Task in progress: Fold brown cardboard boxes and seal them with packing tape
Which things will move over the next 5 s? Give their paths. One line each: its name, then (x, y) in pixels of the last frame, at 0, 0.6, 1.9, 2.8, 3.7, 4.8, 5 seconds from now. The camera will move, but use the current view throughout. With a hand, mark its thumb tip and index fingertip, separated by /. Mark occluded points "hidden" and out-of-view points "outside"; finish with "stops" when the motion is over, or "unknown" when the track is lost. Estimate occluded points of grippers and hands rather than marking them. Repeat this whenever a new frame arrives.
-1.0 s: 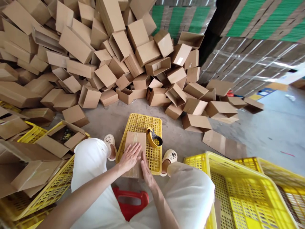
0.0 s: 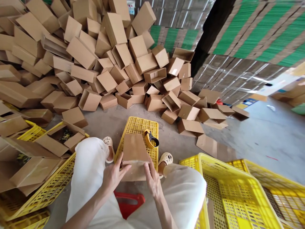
taped brown cardboard box: (135, 156) (135, 146) (135, 139) stops
left hand: (127, 165)/(122, 153) (134, 131)/(136, 132) (133, 126)/(136, 126) (134, 140)/(131, 125) (131, 147)/(130, 125) (133, 147)/(132, 125) (137, 130)/(138, 123)
right hand: (145, 164)/(147, 154) (137, 137)/(139, 132) (133, 146)/(138, 125) (138, 135)/(140, 125) (136, 145)/(141, 126) (136, 136)/(138, 127) (140, 132)/(140, 126)

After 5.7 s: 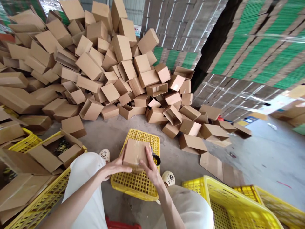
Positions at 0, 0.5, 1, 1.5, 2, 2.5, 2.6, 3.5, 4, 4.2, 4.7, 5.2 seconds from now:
taped brown cardboard box: (135, 155) (136, 153) (136, 180) (134, 185) (132, 184) (133, 183) (133, 183) (133, 179) stops
left hand: (132, 166)/(129, 145) (134, 167)/(133, 149) (131, 167)/(129, 159) (134, 165)/(131, 154) (134, 158)/(133, 150) (134, 160)/(135, 151) (135, 164)/(136, 154) (124, 200)/(134, 186) (130, 174)/(135, 165) (132, 160)/(136, 155) (135, 155)/(136, 151) (131, 169)/(134, 160)
right hand: (141, 160)/(146, 147) (140, 162)/(145, 148) (143, 168)/(148, 165) (139, 167)/(142, 157) (136, 173)/(136, 163) (136, 215)/(132, 193) (136, 213)/(131, 192) (133, 208)/(131, 192) (137, 192)/(134, 179) stops

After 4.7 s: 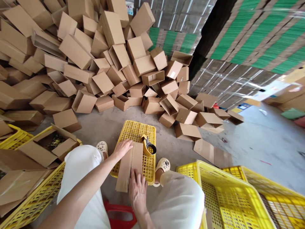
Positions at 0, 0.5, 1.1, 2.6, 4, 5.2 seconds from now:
taped brown cardboard box: (130, 167) (130, 166) (130, 167) (130, 166) (130, 166) (138, 149)
left hand: (131, 146)/(132, 141) (128, 159)/(131, 150) (126, 164)/(131, 155) (124, 181)/(127, 166) (124, 188)/(127, 170) (137, 146)/(138, 132)
right hand: (133, 180)/(131, 168) (133, 180)/(131, 167) (135, 161)/(133, 156) (130, 190)/(135, 170) (132, 191)/(133, 173) (137, 150)/(140, 134)

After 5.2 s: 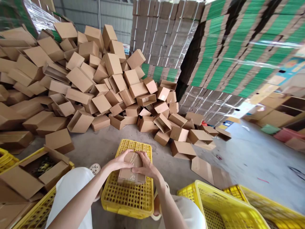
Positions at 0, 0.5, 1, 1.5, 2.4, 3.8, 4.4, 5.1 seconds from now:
taped brown cardboard box: (133, 168) (133, 169) (132, 169) (132, 168) (129, 174) (128, 175) (128, 175) (130, 179)
left hand: (132, 165)/(133, 151) (131, 152)/(131, 155) (133, 153)/(133, 151) (131, 161)/(132, 150) (127, 186)/(127, 167) (125, 166)/(130, 160) (129, 165)/(133, 161) (124, 185)/(120, 180)
right hand: (132, 168)/(135, 152) (137, 153)/(135, 155) (133, 168)/(141, 152) (136, 160)/(139, 151) (131, 182)/(138, 162) (132, 172)/(135, 159) (134, 168)/(131, 162) (131, 188)/(136, 181)

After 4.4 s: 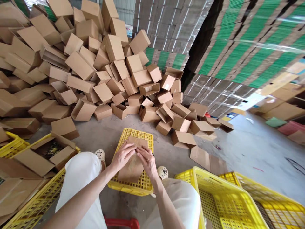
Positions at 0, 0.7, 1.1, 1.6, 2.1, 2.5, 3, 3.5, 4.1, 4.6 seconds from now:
left hand: (133, 152)/(137, 147) (128, 168)/(124, 164) (126, 164)/(122, 158) (124, 180)/(124, 166) (125, 174)/(132, 164) (129, 155)/(133, 148) (132, 145)/(133, 139) (129, 153)/(132, 146) (121, 173)/(127, 164) (119, 190)/(128, 178)
right hand: (138, 154)/(135, 149) (135, 171)/(139, 166) (138, 167)/(142, 160) (132, 179)/(136, 167) (133, 180)/(129, 167) (134, 159)/(132, 150) (135, 146)/(135, 140) (134, 155)/(133, 147) (132, 166)/(131, 157) (130, 190)/(128, 177)

